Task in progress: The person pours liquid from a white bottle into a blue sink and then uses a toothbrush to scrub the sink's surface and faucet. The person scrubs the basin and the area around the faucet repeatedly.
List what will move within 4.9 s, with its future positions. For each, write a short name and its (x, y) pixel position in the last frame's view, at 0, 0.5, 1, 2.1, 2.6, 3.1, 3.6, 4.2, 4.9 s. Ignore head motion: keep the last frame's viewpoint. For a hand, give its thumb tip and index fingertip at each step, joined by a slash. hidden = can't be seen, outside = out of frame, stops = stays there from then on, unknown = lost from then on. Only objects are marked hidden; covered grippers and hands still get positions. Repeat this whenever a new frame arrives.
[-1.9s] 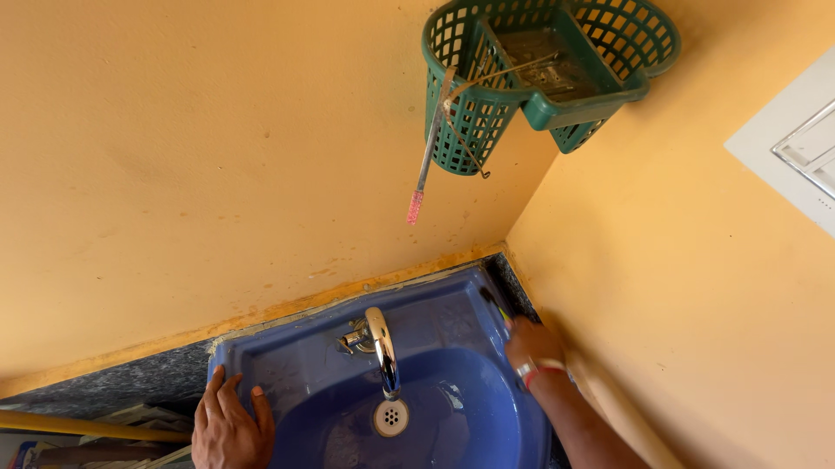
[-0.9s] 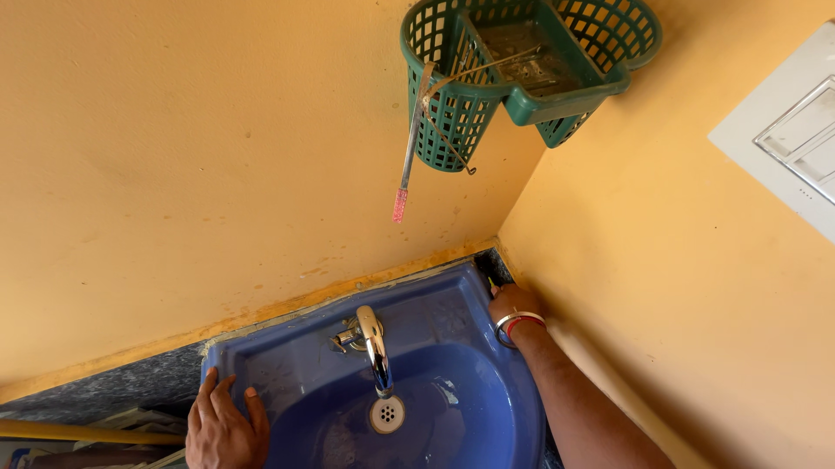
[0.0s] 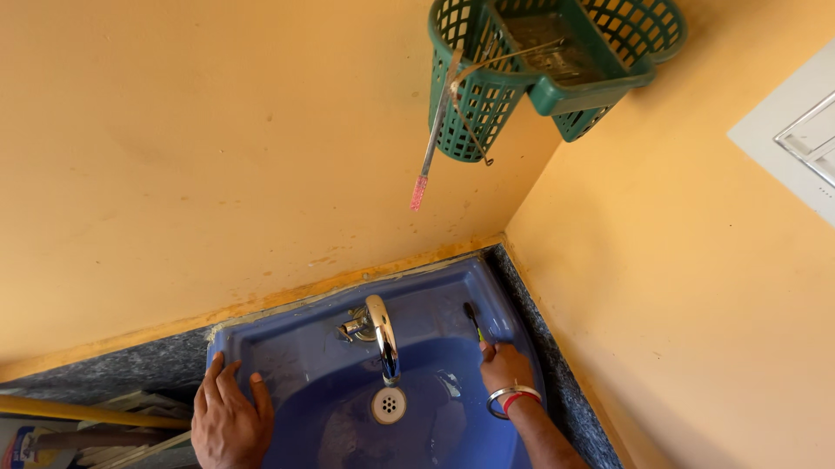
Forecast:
black and green toothbrush: (478, 330) (485, 337) (473, 334) (411, 355) (410, 334) (408, 339) (413, 374) (354, 383) (426, 356)
right hand: (484, 342)/(489, 356) (482, 353)/(480, 372) (467, 353)/(461, 376) (419, 358)/(429, 387) (426, 339)/(433, 363) (419, 336)/(428, 355) (426, 375)/(434, 399) (370, 391)/(378, 404) (425, 366)/(422, 388)

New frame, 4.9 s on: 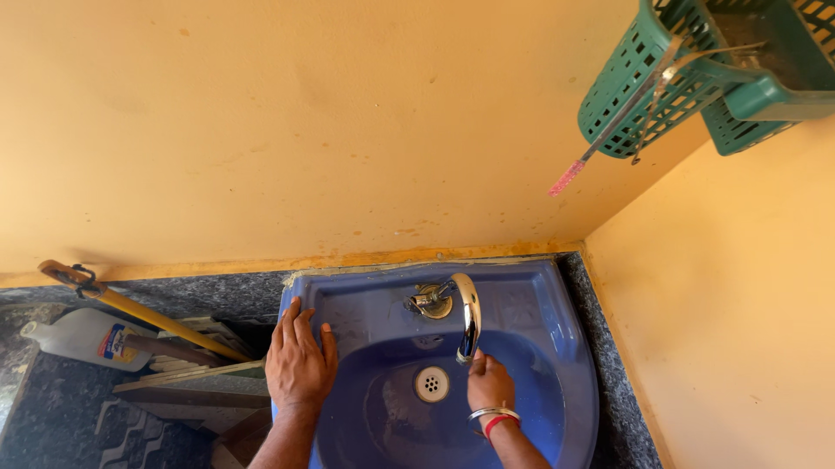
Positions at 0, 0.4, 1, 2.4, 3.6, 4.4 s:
black and green toothbrush: (474, 344) (454, 334) (447, 324) (482, 323) (489, 292) (501, 311)
right hand: (472, 353)/(464, 374) (455, 339)/(450, 364) (450, 326)/(445, 348) (487, 325)/(491, 353) (505, 296)/(528, 313) (520, 310)/(542, 333)

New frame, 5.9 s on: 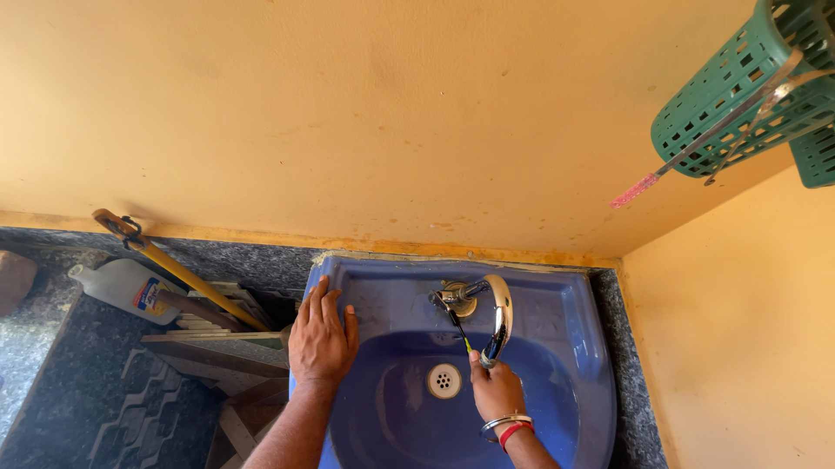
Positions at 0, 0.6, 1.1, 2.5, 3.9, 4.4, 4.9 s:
black and green toothbrush: (463, 336) (437, 341) (446, 325) (380, 334) (441, 322) stops
right hand: (474, 353)/(479, 382) (441, 354)/(437, 380) (440, 337)/(437, 368) (391, 343)/(395, 370) (436, 334)/(431, 360) (431, 337)/(427, 359) (431, 330)/(426, 361)

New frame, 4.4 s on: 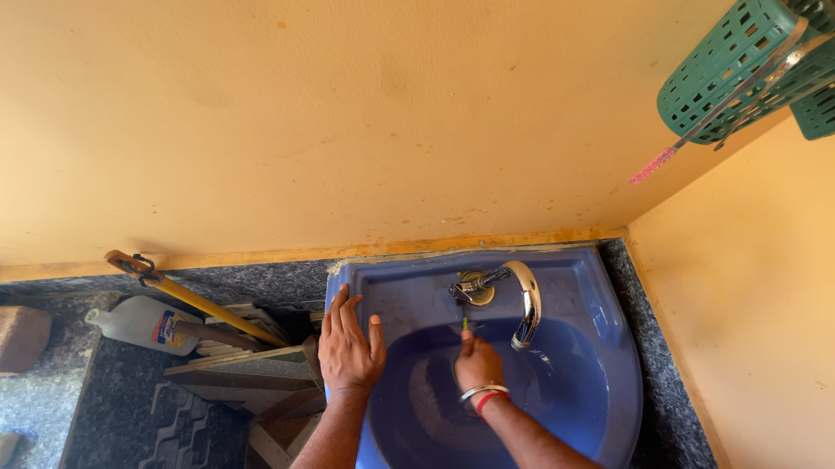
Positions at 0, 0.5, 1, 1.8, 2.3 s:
black and green toothbrush: (465, 319) (464, 314) (458, 301) (396, 355) (390, 408)
left hand: (373, 315)/(354, 298) (374, 316)/(354, 294) (375, 316)/(352, 291) (348, 312)/(333, 291) (333, 386)/(321, 348)
right hand: (459, 333)/(457, 354) (458, 326)/(457, 357) (458, 311)/(457, 343) (407, 361)/(428, 394) (405, 403)/(426, 415)

